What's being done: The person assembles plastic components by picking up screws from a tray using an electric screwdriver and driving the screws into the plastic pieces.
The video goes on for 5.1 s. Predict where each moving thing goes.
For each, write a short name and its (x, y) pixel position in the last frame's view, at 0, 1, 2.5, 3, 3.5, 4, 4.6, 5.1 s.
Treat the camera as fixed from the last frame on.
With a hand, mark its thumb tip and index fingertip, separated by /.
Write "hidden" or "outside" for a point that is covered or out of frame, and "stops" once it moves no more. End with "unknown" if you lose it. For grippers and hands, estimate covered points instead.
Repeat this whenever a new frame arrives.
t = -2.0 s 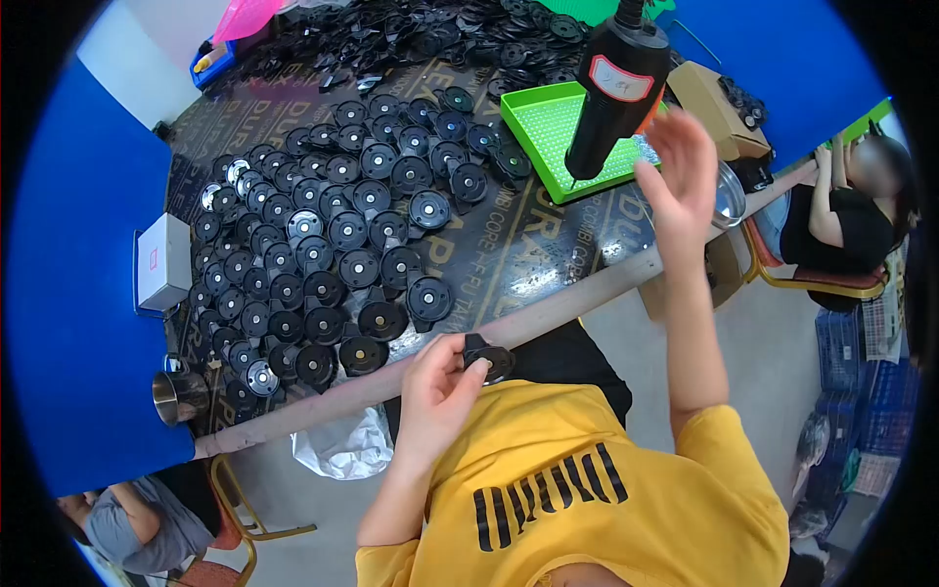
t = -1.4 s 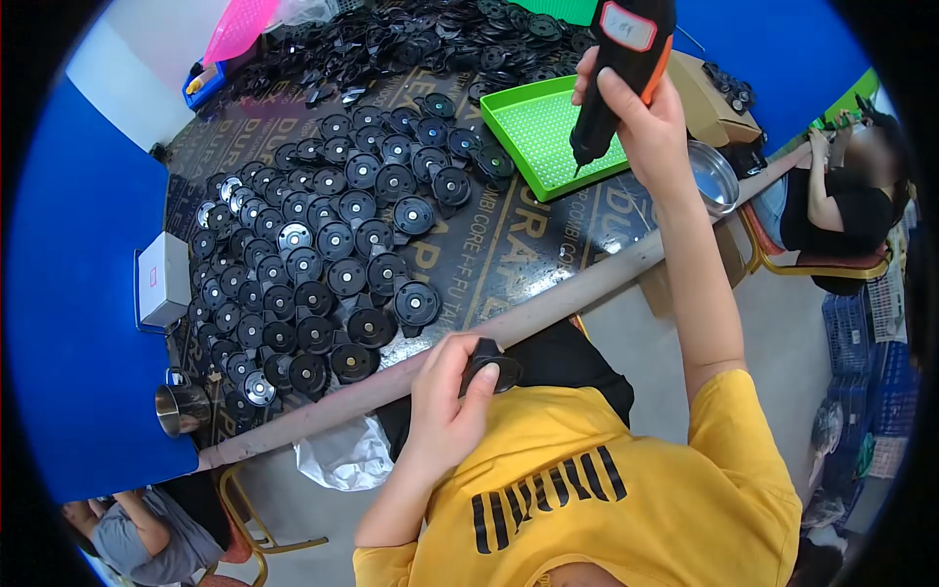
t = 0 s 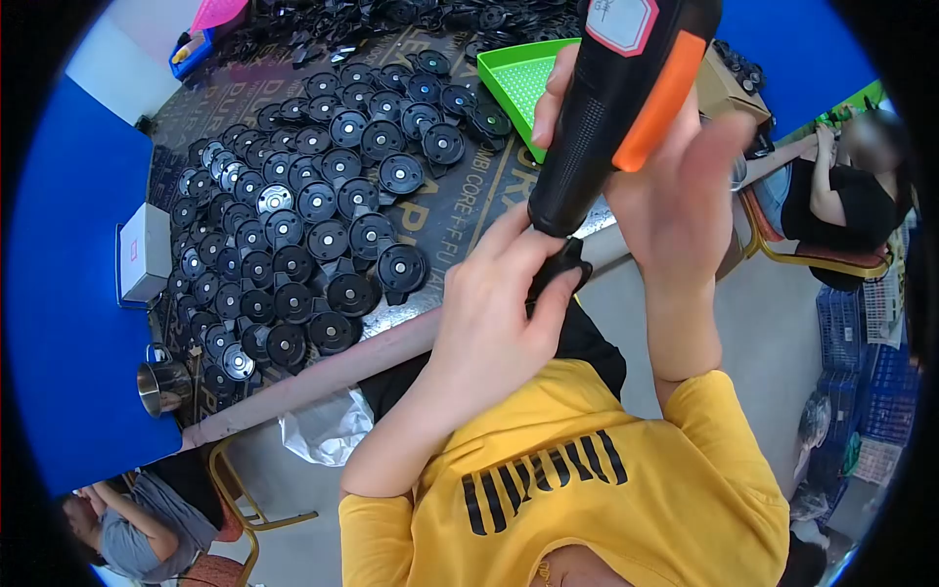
black and orange electric screwdriver: (619, 81) (604, 76) (618, 153) (631, 157) (623, 169) (629, 171) (617, 165) (591, 167)
black round plastic piece: (560, 270) (487, 309) (495, 259) stops
left hand: (570, 278)/(562, 251) (477, 297)/(488, 284) (495, 261)/(502, 232) (494, 258)/(501, 234) (487, 250)/(502, 235) (482, 250)/(502, 237) (482, 254)/(501, 236) (498, 262)/(503, 235)
right hand: (769, 144)/(593, 34) (636, 36)/outside (799, 205)/(587, 61) (820, 239)/(628, 54) (808, 270)/(609, 67) (809, 266)/(618, 66) (799, 245)/(593, 64) (801, 251)/(545, 65)

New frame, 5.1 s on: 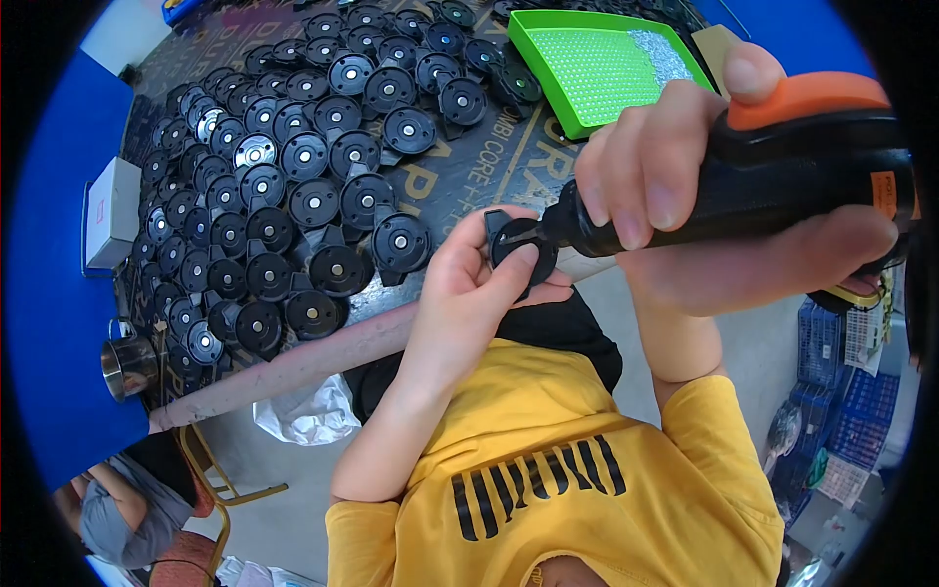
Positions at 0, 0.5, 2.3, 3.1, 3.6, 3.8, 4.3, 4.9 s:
black and orange electric screwdriver: (748, 176) (748, 176) (762, 214) (753, 214) (753, 178) (739, 151) (776, 105) (758, 137)
right hand: (907, 336)/(738, 30) (899, 300)/(750, 33) (880, 424)/(756, 58) (890, 400)/(762, 47) (890, 357)/(628, 32) (889, 389)/(562, 41) (744, 234)/(539, 68) (792, 280)/(541, 107)

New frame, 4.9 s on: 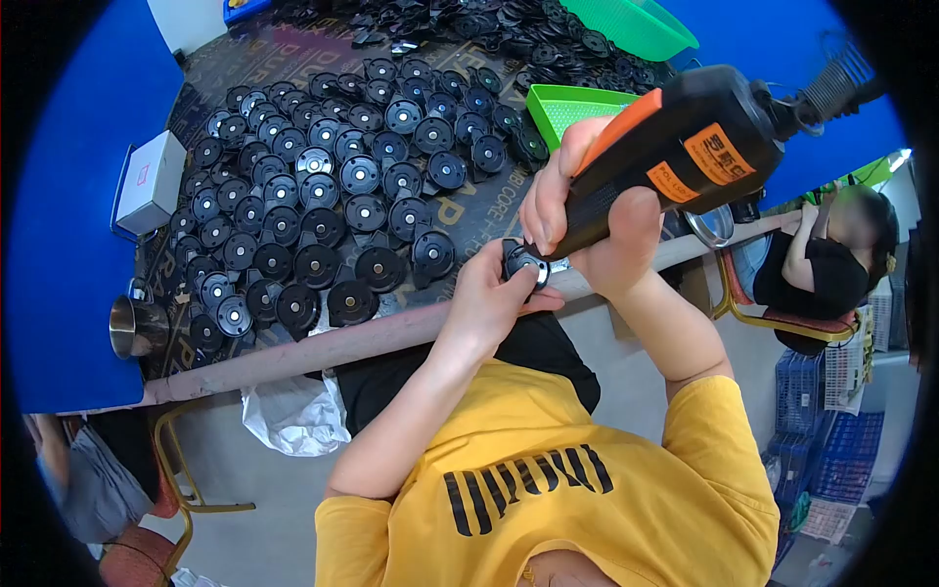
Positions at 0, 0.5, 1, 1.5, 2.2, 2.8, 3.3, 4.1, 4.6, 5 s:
black and orange electric screwdriver: (653, 164) (676, 79) (675, 76) (660, 81) (655, 90) (680, 126) (666, 128) (651, 127) (658, 102) (649, 105)
black round plastic piece: (525, 266) (532, 260) (537, 230) (533, 230) (530, 227) (529, 225) (531, 225) (530, 230) (526, 217) (526, 215)
left hand: (537, 266)/(541, 247) (543, 260)/(545, 240) (521, 210)/(542, 205) (511, 207)/(536, 204) unknown
right hand: (658, 202)/(563, 157) (647, 30)/(648, 2) (708, 92)/(636, 62) (674, 81)/(629, 74) (679, 82)/(634, 74) (790, 132)/(717, 64) (713, 109)/(626, 101) (672, 127)/(595, 128) (730, 131)/(668, 80) (695, 94)/(635, 71)

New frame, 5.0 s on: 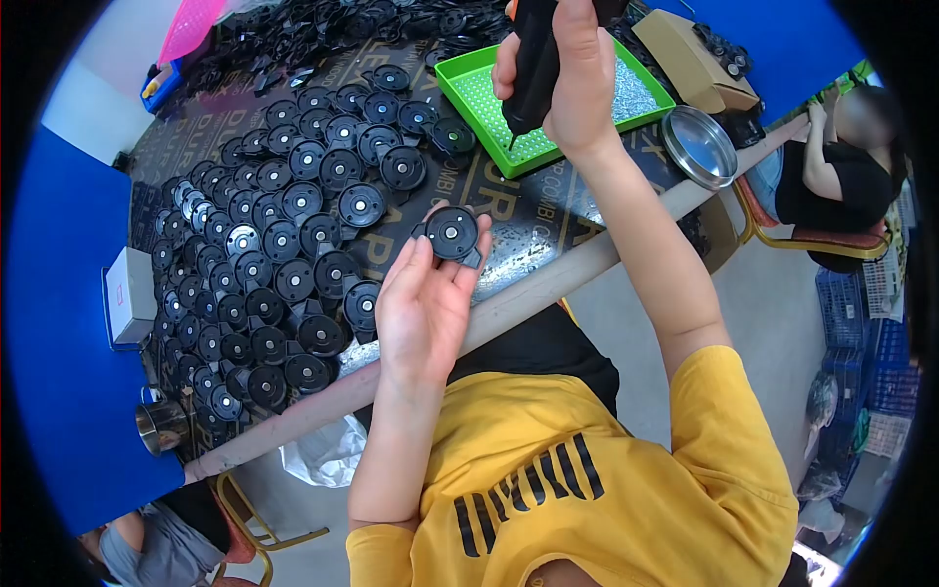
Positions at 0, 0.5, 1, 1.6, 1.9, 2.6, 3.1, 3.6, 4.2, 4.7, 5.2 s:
black and orange electric screwdriver: (540, 44) (562, 37) (544, 102) (532, 121) (536, 124) (721, 197) (706, 221) (697, 193) (373, 231) (478, 227) (487, 222)
black round plastic piece: (450, 233) (451, 234) (453, 236) (454, 243) (454, 246) (338, 429) hidden hidden hidden hidden hidden
round metal dish: (698, 147) (698, 147) (698, 147) (698, 147) (698, 147) (698, 147) (698, 147) (709, 146) (721, 145) (737, 68) outside
left hand: (421, 239)/(448, 210) (428, 237)/(453, 215) (432, 232)/(454, 209) (437, 236)/(458, 218) (438, 236)/(459, 219) (348, 435)/(342, 420) (340, 438)/(335, 434) (481, 224)/(485, 206) (504, 326)/(468, 259) (501, 329)/(468, 265) (495, 328)/(474, 273)
right hand: outside/(506, 4) outside (688, 94)/(439, 64) (461, 127)/(411, 147) (500, 174)/(427, 168) (631, 272)/(657, 167) (587, 279)/(629, 186) (591, 236)/(620, 213) (705, 156)/(706, 144) (736, 100)/(738, 96) (605, 5)/outside

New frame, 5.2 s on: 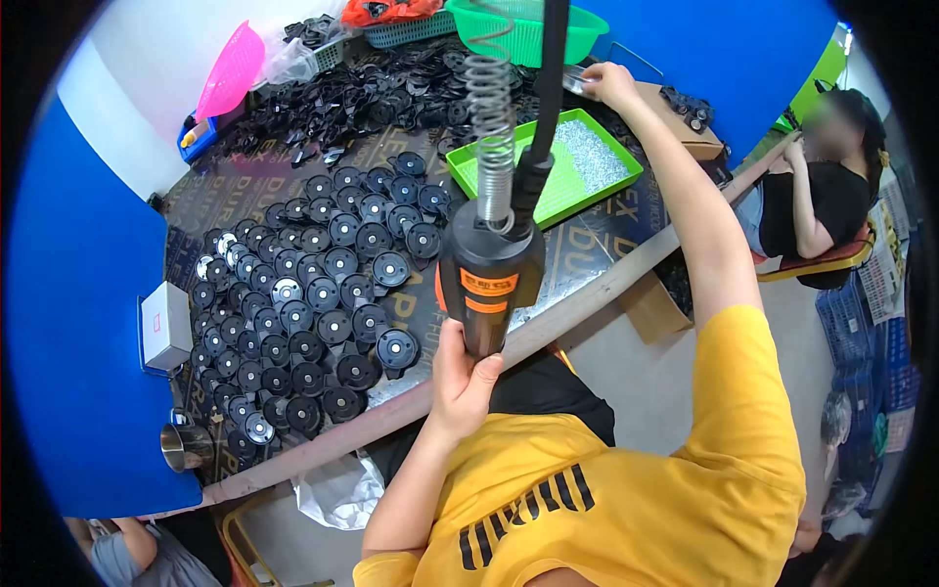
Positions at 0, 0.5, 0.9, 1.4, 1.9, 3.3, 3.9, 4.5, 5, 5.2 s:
black and orange electric screwdriver: (489, 279) (489, 256) (503, 246) (463, 269) (440, 274) (565, 257) (586, 259) (630, 262) (597, 185) (546, 186)
black round plastic piece: (458, 212) (458, 212) (458, 212) (458, 212) (458, 212) (458, 212) (459, 182) (461, 149) (476, 354) (474, 345)
green screw tray: (558, 169) (560, 167) (575, 172) (583, 245) (574, 246) (516, 244) stops
left hand: (497, 355)/(481, 318) (496, 352)/(478, 313) (494, 350)/(474, 311) (487, 356)/(468, 313) (485, 356)/(465, 309) (521, 351)/(485, 304) (465, 179)/(435, 155) (464, 155)/(449, 137) (481, 356)/(469, 325) (481, 345)/(467, 315)
right hand: (582, 85)/(585, 76) (573, 214)/(582, 201) (604, 226)/(617, 212) (622, 296)/(634, 284) (608, 307)/(609, 292) (573, 326)/(556, 240) (532, 323)/(536, 236) (561, 300)/(576, 229) (542, 201)/(537, 165) (481, 229)/(487, 191)

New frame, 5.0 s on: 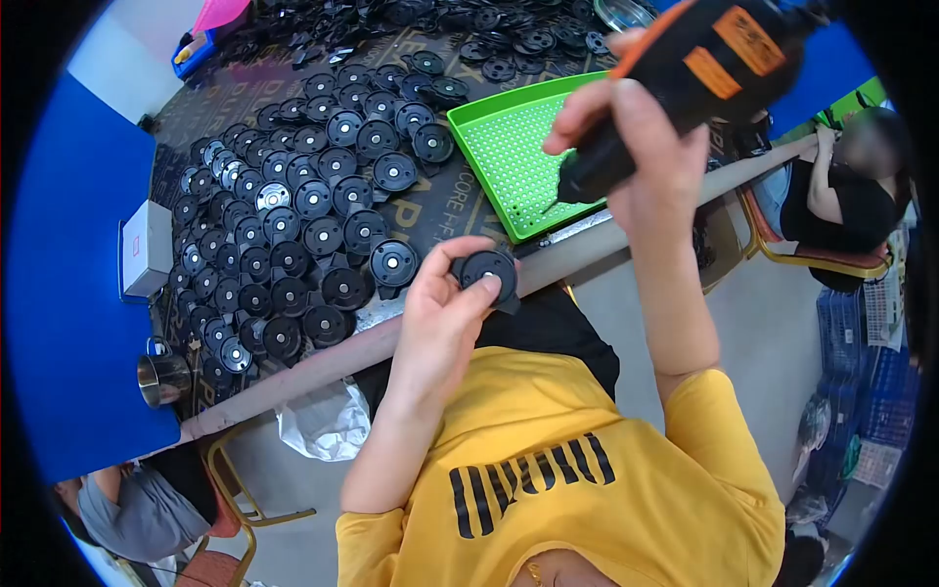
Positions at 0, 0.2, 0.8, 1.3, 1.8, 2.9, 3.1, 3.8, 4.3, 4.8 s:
black and orange electric screwdriver: (682, 88) (616, 76) (581, 89) (640, 85) (584, 118) (621, 122) (614, 91) (584, 89) (617, 122) (582, 133)
black round plastic piece: (487, 277) (487, 267) (487, 258) (487, 252) (489, 258) (489, 254) stops
left hand: (496, 281)/(484, 241) (497, 268)/(482, 230) (482, 256)/(494, 231) (485, 253)/(498, 241) (489, 253)/(499, 247) (491, 255)/(498, 244) (473, 247)/(491, 233) (451, 243)/(488, 234) (458, 243)/(489, 234) (460, 246)/(489, 238)
right hand: (613, 90)/(605, 51) (526, 112)/(537, 71) (504, 117)/(517, 82) (568, 80)/(552, 91) (514, 139)/(463, 85) (537, 115)/(511, 52) (537, 101)/(534, 68) (508, 108)/(513, 92) (552, 139)/(515, 85) (477, 187)/(498, 153)

